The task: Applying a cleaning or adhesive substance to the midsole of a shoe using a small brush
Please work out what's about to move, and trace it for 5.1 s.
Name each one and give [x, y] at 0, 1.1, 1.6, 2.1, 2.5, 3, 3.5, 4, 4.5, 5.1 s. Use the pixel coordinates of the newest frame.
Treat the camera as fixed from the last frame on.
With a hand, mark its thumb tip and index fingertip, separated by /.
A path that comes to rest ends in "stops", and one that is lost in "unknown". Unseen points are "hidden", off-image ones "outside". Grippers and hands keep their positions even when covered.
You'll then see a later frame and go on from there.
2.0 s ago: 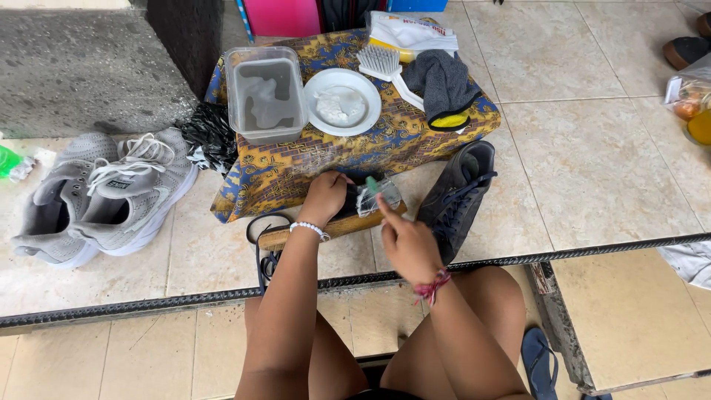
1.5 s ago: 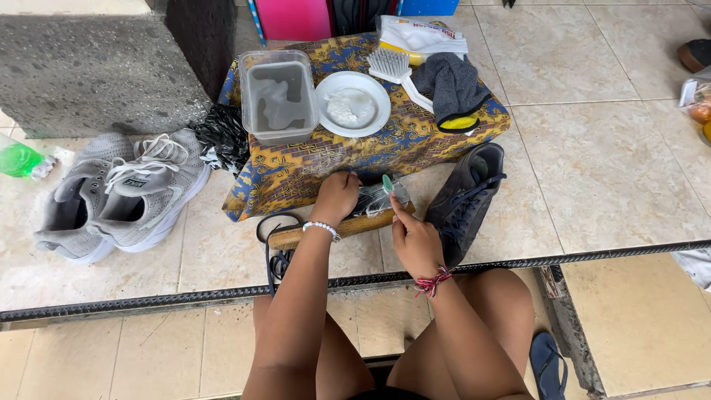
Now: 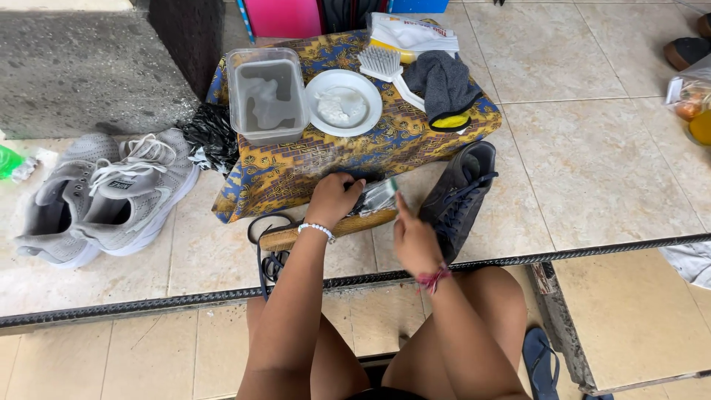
green toothbrush: [397, 193] [399, 193] [401, 199] [405, 200] [400, 196] [404, 198] [405, 210] [404, 202] [407, 200] [403, 185]
left hand: [360, 180]/[354, 186] [358, 184]/[357, 194] [366, 189]/[360, 195] [372, 190]/[358, 198] [374, 207]/[360, 217] [375, 213]/[362, 224] [392, 184]/[382, 192] [387, 186]/[387, 200] [389, 192]/[393, 198] [390, 195]/[394, 201]
right hand: [396, 224]/[391, 192] [398, 223]/[394, 191] [408, 231]/[397, 198] [412, 231]/[401, 198] [405, 211]/[402, 192] [408, 218]/[403, 187] [408, 236]/[406, 201] [407, 232]/[403, 196] [412, 225]/[405, 193] [407, 207]/[399, 180]

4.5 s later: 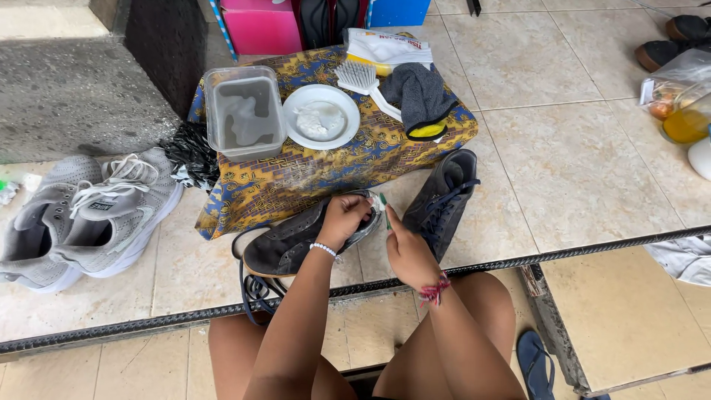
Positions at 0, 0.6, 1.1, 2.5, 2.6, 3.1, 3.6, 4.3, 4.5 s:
green toothbrush: [387, 211] [382, 197] [384, 204] [386, 207] [385, 209] [383, 208] [381, 208] [396, 220] [392, 216]
right hand: [392, 236]/[384, 204] [386, 219]/[378, 192] [388, 224]/[381, 199] [391, 227]/[386, 202] [392, 229]/[385, 205] [390, 230]/[381, 203] [391, 231]/[379, 203] [405, 245]/[395, 218] [390, 230]/[382, 208]

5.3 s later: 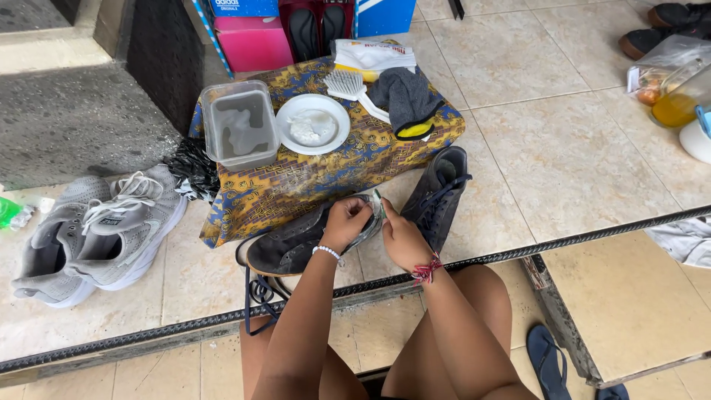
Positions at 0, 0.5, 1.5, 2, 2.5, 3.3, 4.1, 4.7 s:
dark unlaced sneaker with gum sole: [313, 238] [314, 239] [364, 231] [357, 220] [360, 214] [365, 212] [357, 221] [350, 220]
green toothbrush: [381, 204] [386, 214] [402, 203] [376, 217] [327, 249] [320, 251] [354, 210] [329, 248]
left hand: [368, 207]/[371, 216] [369, 209]/[372, 217] [369, 197]/[368, 216] [355, 211]/[348, 214] [325, 202]/[319, 224] [322, 213]/[316, 230] [312, 230]/[309, 240] [305, 229]/[302, 239]
right hand: [386, 224]/[380, 200] [388, 227]/[384, 207] [418, 231]/[407, 197] [391, 242]/[379, 207] [350, 268]/[324, 244] [350, 272]/[319, 249] [367, 233]/[346, 205] [346, 269]/[324, 244]

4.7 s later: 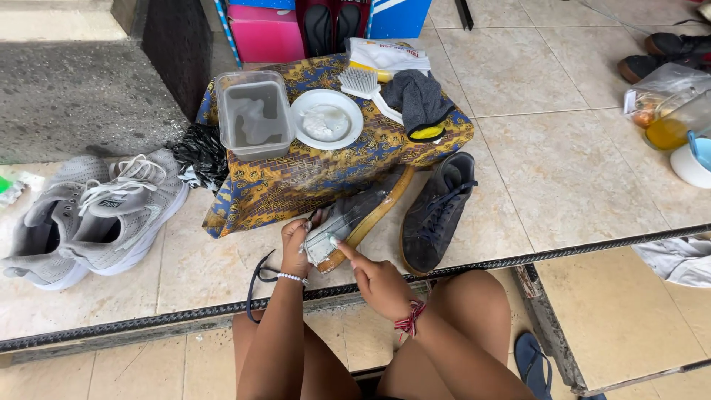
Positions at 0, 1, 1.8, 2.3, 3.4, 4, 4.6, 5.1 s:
green toothbrush: [340, 246] [365, 217] [352, 244] [370, 216] [274, 130] [367, 198] [379, 197] [364, 201]
right hand: [356, 267]/[336, 242] [378, 237]/[357, 212] [365, 261]/[349, 243] [382, 250]/[373, 221] [292, 134]/[283, 129] [398, 209]/[380, 197] [391, 223]/[377, 194] [376, 229]/[362, 194]

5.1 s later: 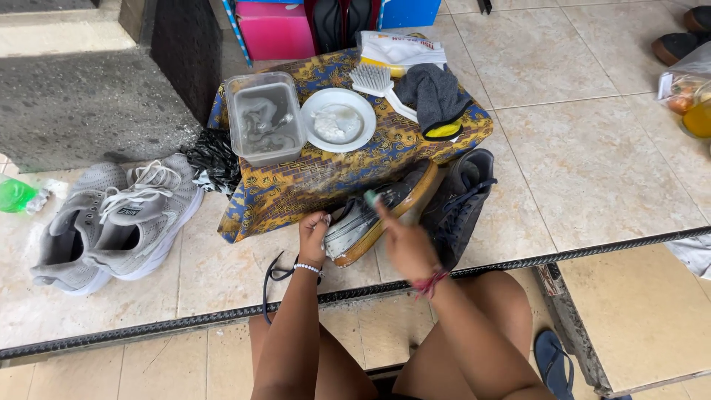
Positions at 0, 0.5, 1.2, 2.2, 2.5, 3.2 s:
green toothbrush: [378, 206] [341, 247] [384, 206] [343, 234] [382, 199] [333, 255]
right hand: [390, 234]/[375, 198] [360, 267]/[336, 240] [394, 233]/[378, 208] [357, 254]/[334, 231] [393, 220]/[380, 197] [358, 273]/[335, 253]

